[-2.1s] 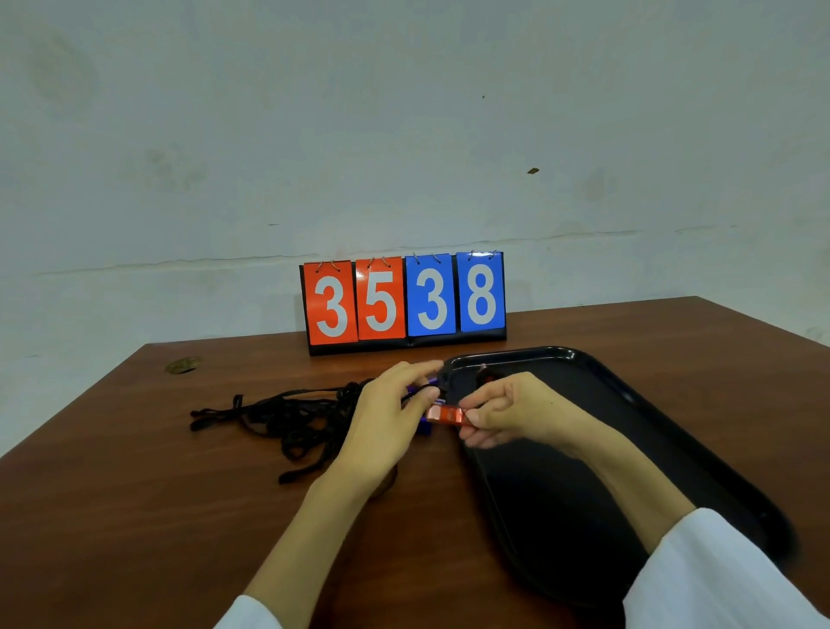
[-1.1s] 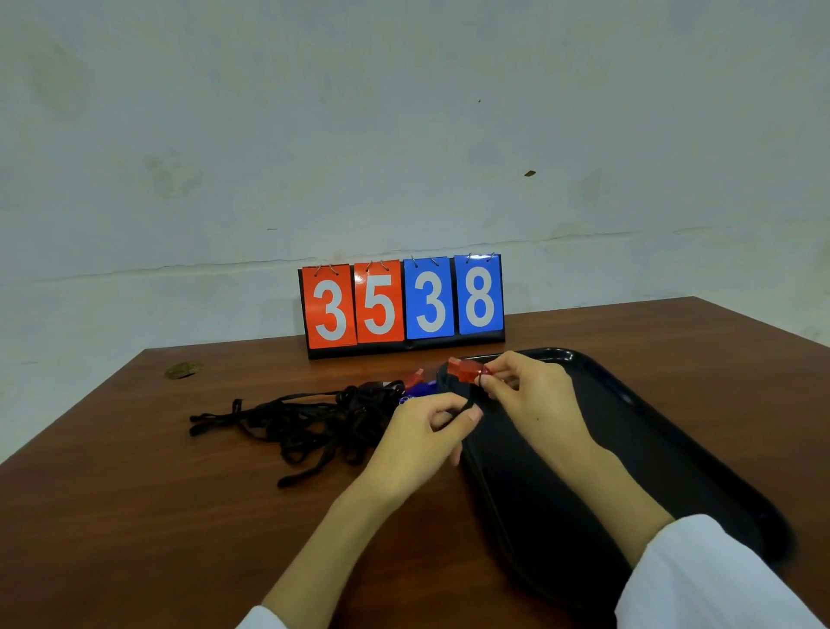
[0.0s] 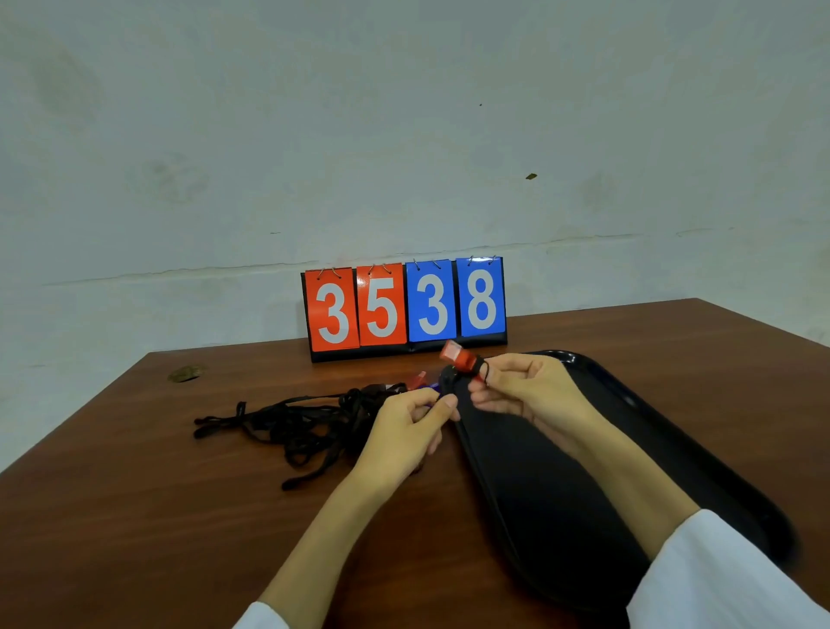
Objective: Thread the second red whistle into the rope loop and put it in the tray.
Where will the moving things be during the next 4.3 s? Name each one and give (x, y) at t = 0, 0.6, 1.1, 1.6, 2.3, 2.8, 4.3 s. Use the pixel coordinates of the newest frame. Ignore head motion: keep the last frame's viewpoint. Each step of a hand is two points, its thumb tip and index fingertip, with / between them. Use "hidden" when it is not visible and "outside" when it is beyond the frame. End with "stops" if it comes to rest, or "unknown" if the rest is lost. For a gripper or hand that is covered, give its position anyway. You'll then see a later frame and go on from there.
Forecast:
red whistle with black cord: (463, 359) (463, 389) (440, 437) (455, 376) (475, 379) (448, 428) (459, 395)
left hand: (452, 392)/(460, 418) (464, 407)/(464, 415) (444, 395)/(441, 398) (436, 380)/(448, 412) (458, 395)/(460, 408) (439, 386)/(439, 392) (465, 413)/(459, 436)
right hand: (479, 373)/(469, 370) (478, 398)/(474, 386) (461, 435)/(455, 438) (475, 390)/(462, 389) (490, 383)/(488, 373) (471, 428)/(463, 429) (473, 396)/(471, 385)

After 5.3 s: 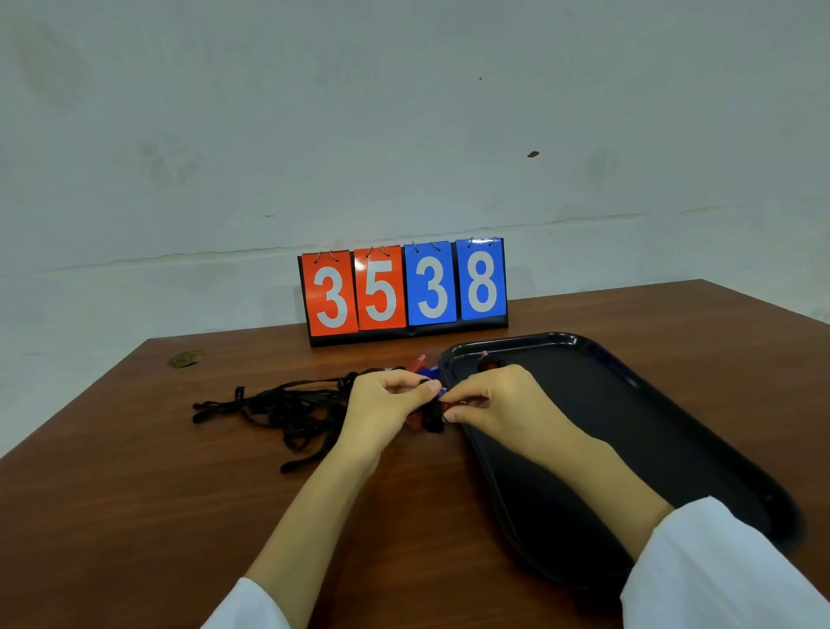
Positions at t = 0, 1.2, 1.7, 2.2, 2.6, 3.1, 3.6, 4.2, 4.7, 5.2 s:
red whistle with black cord: (432, 415) (448, 394) (443, 416) (432, 417) (443, 387) (438, 403) (442, 417) (440, 407) (427, 422) (435, 395)
left hand: (437, 381)/(441, 380) (431, 386)/(436, 371) (433, 391)/(447, 388) (423, 393)/(404, 368) (427, 371)/(433, 364) (431, 383)/(438, 382) (433, 398)/(434, 385) (433, 391)/(442, 385) (426, 393)/(436, 390) (432, 374)/(432, 368)
right hand: (444, 413)/(431, 391) (455, 406)/(446, 386) (446, 421)/(437, 412) (440, 413)/(429, 399) (458, 402)/(448, 384) (455, 416)/(441, 399) (449, 420)/(437, 407) (451, 412)/(441, 397) (440, 425)/(429, 411) (445, 401)/(440, 360)

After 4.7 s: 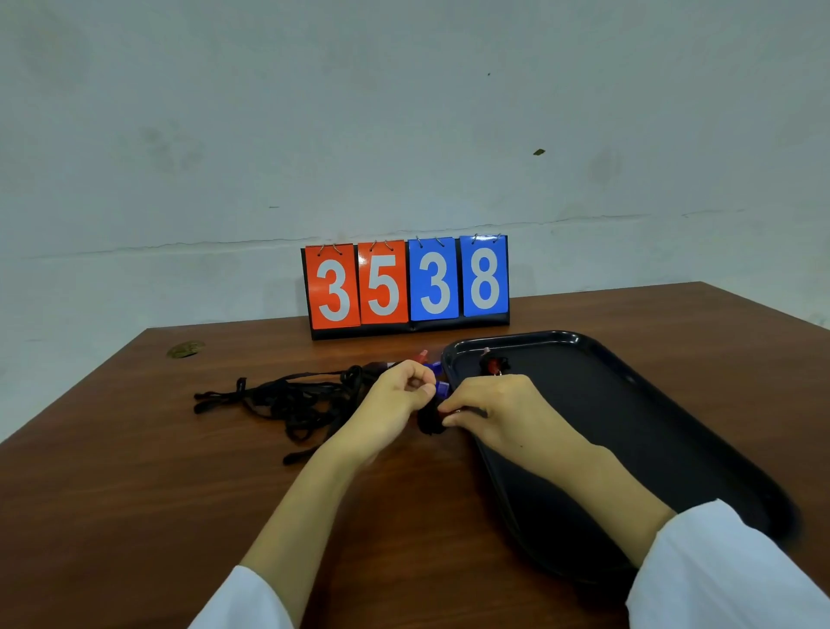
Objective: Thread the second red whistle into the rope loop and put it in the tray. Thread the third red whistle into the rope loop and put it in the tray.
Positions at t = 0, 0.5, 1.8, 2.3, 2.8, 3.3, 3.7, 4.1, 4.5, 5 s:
red whistle with black cord: (432, 416) (440, 389) (542, 357) stops
red whistle with black cord: (420, 357) (420, 357) (420, 357) (418, 327) (415, 294) (411, 254) (400, 222) (456, 222) (516, 129) (588, 126)
left hand: (430, 387)/(440, 385) (437, 369)/(436, 363) (389, 368)/(410, 373) (385, 373)/(408, 378) (392, 374)/(413, 384) (398, 373)/(410, 373) (406, 301)/(387, 269) (415, 333)/(408, 334) (368, 342)/(364, 346) (356, 371)/(327, 305)
right hand: (444, 420)/(433, 406) (449, 396)/(445, 355) (516, 337)/(541, 327) (402, 331)/(422, 334) (424, 351)/(430, 344) (413, 247)/(410, 260) (400, 237)/(401, 230) (451, 221)/(447, 230) (515, 128)/(498, 146) (587, 132)/(565, 139)

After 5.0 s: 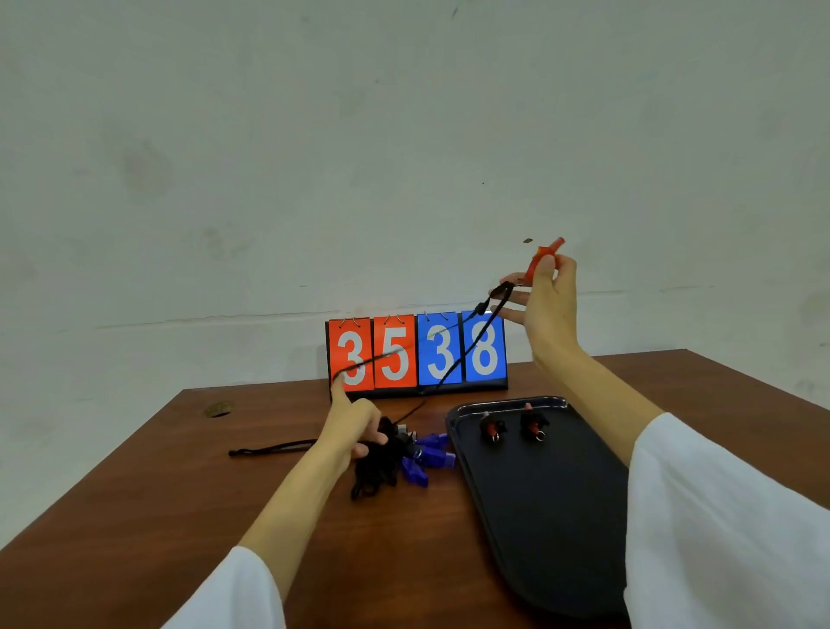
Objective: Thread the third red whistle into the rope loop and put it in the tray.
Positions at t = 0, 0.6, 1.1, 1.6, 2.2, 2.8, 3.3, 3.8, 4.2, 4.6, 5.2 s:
red whistle with black cord: (542, 261) (489, 328) (480, 397) (484, 387) (460, 400) (465, 397) (453, 423) (464, 424) (467, 420) (457, 431) (498, 378)
left hand: (373, 432)/(349, 374) (449, 373)/(448, 368) (415, 409)/(422, 406) (420, 409)/(418, 384) (431, 416)/(435, 410) (440, 431)/(439, 421) (430, 426)/(437, 428) (446, 438)/(446, 438) (436, 428)/(440, 428) (431, 430)/(438, 426) (380, 447)/(374, 413)
right hand: (548, 254)/(534, 257) (491, 320)/(477, 323) (480, 375)/(468, 382) (471, 377)/(476, 376) (450, 393)/(453, 384) (442, 408)/(457, 388) (434, 449)/(438, 424) (446, 450)/(444, 430) (444, 435)/(448, 410) (437, 458)/(436, 430) (477, 375)/(492, 369)

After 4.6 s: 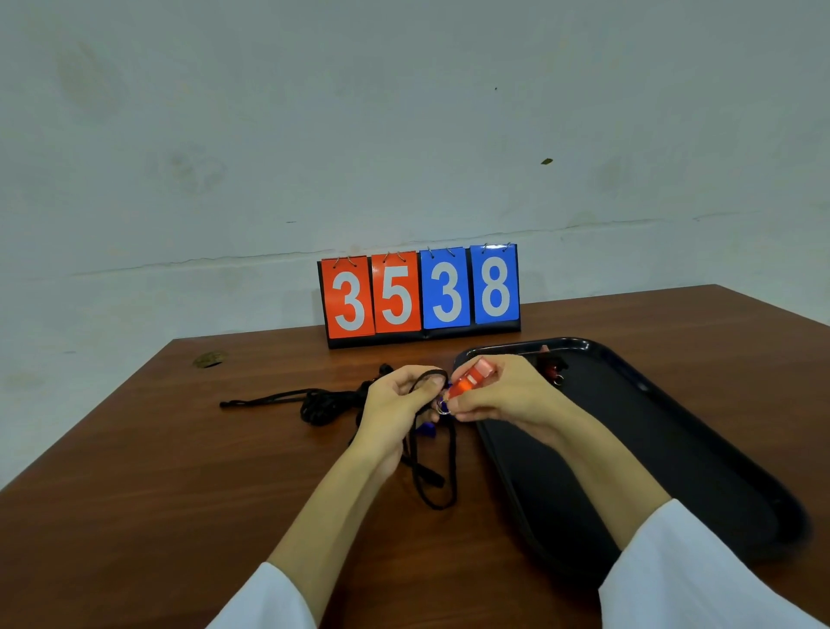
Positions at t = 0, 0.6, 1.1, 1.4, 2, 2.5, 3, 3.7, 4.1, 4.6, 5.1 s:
red whistle with black cord: (469, 379) (520, 317) (508, 253) (551, 243) (467, 305) (486, 343) (452, 414) (464, 362) (457, 388) (432, 432) (426, 395)
left hand: (439, 377)/(446, 373) (382, 396)/(374, 360) (460, 336)/(474, 352) (437, 352)/(441, 342) (489, 381)/(491, 361) (453, 396)/(461, 393) (434, 383)/(448, 375) (461, 397)/(465, 414) (468, 405)/(470, 411) (445, 396)/(438, 410) (429, 379)/(419, 420)
right hand: (446, 408)/(444, 377) (492, 314)/(509, 307) (480, 259)/(489, 249) (529, 248)/(529, 238) (457, 317)/(463, 299) (484, 354)/(479, 337) (468, 427)/(457, 422) (467, 377)/(471, 364) (466, 394)/(462, 376) (444, 444)/(443, 435) (440, 414)/(435, 406)

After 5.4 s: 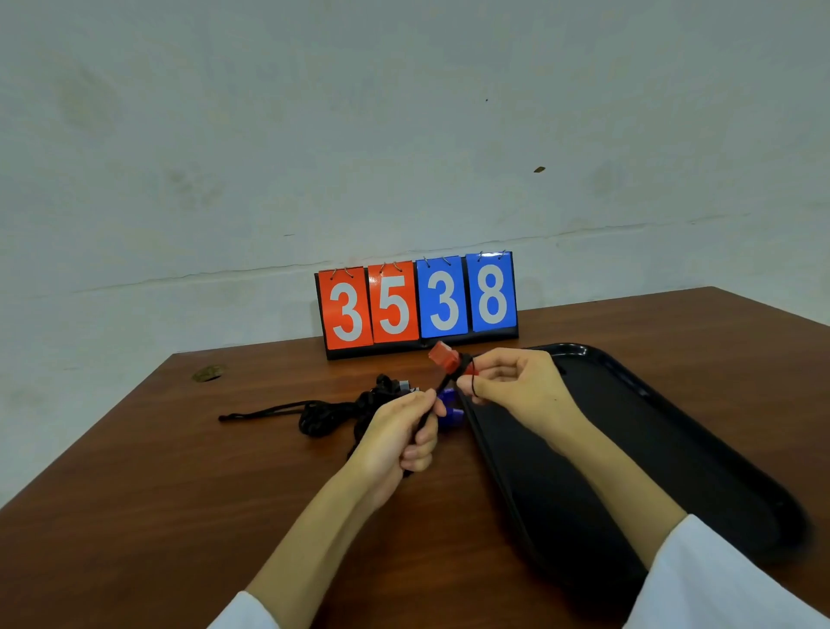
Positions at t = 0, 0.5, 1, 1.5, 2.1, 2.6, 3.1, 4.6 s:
red whistle with black cord: (451, 359) (458, 384) (432, 438) (457, 358) (466, 362) (466, 408) (426, 449) (459, 364)
left hand: (434, 391)/(446, 415) (454, 398)/(460, 410) (434, 394)/(437, 392) (427, 387)/(437, 408) (461, 421)/(466, 403) (451, 423)/(452, 414) (437, 415)/(398, 427) (428, 400)/(442, 392)
right hand: (459, 383)/(462, 370) (465, 397)/(467, 377) (449, 451)/(447, 440) (463, 384)/(461, 373) (472, 378)/(476, 365) (457, 411)/(444, 394) (447, 447)/(435, 441) (467, 382)/(460, 380)

